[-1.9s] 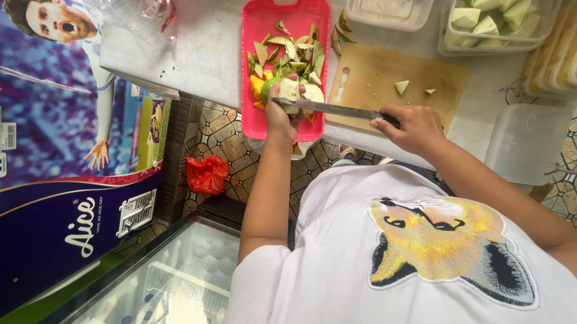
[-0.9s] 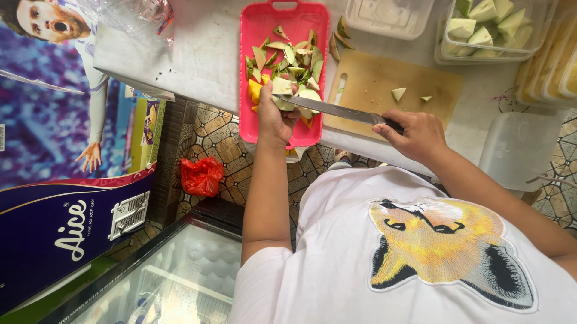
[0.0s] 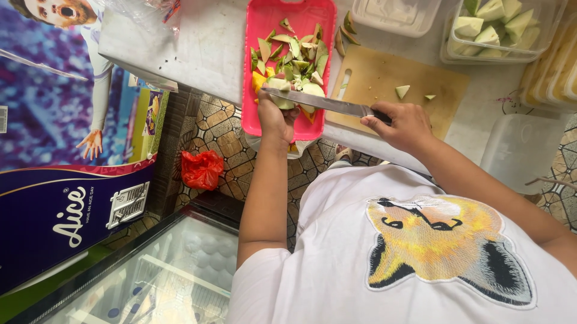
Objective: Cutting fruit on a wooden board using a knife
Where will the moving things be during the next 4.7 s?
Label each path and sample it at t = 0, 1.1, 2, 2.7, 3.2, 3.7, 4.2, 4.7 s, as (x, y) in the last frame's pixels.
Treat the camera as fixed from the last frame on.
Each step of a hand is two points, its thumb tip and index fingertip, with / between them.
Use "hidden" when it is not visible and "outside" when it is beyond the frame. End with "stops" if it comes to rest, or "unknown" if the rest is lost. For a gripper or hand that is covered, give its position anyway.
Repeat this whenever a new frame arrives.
black-handled kitchen knife: (330, 104) (333, 102) (415, 134) (427, 126) (420, 125) (409, 129) (397, 126) (424, 122)
peeled pale guava chunk: (280, 93) (276, 99) (369, 110) (382, 109) (383, 109) (384, 107) (384, 107) (394, 104)
left hand: (263, 84)/(284, 80) (261, 89)/(279, 96) (366, 99)/(368, 96) (383, 82)/(365, 84) (376, 130)/(364, 94) (369, 119)/(370, 102) (367, 119)/(367, 104) (382, 128)/(394, 87)
right hand: (365, 118)/(372, 113) (364, 115)/(373, 109) (432, 163)/(436, 163) (439, 159)/(441, 160) (437, 159)/(440, 159) (436, 162)/(442, 163) (417, 156)/(426, 158) (439, 152)/(444, 157)

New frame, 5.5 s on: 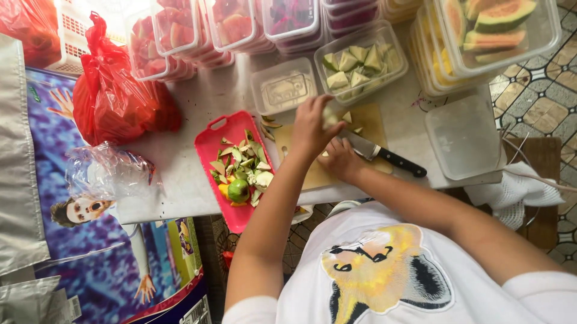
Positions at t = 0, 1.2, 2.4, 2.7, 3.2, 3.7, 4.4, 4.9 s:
black-handled kitchen knife: (377, 151) (377, 151) (377, 151) (377, 151) (377, 151) (377, 151) (364, 136) (371, 132)
green-skinned guava half: (263, 180) (261, 180) (270, 179) (264, 185) (268, 199) (275, 190) (313, 161) (321, 153)
left hand: (344, 127)/(332, 97) (257, 181)/(250, 174) (282, 186)/(253, 178) (277, 191)/(249, 186) (282, 205)/(252, 200) (288, 198)/(261, 188) (322, 176)/(300, 153) (329, 167)/(305, 148)
right hand: (327, 154)/(318, 154) (389, 54)/(387, 47) (364, 132)/(356, 122) (368, 126)/(366, 126) (282, 149)/(268, 142) (376, 74)/(345, 65) (385, 156)/(379, 134) (395, 168)/(398, 153)

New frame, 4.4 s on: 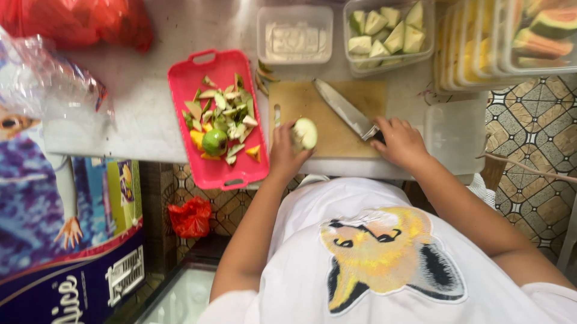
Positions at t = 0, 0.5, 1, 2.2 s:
black-handled kitchen knife: (357, 120) (363, 121) (347, 143) (347, 137)
green-skinned guava half: (304, 134) (312, 128) (316, 122) (318, 122)
left hand: (312, 152)/(294, 123) (320, 144)/(298, 118) (319, 137)/(306, 113) (324, 138)/(304, 113)
right hand: (376, 145)/(376, 121) (383, 159)/(389, 145) (374, 161)/(379, 153) (373, 165)/(380, 158)

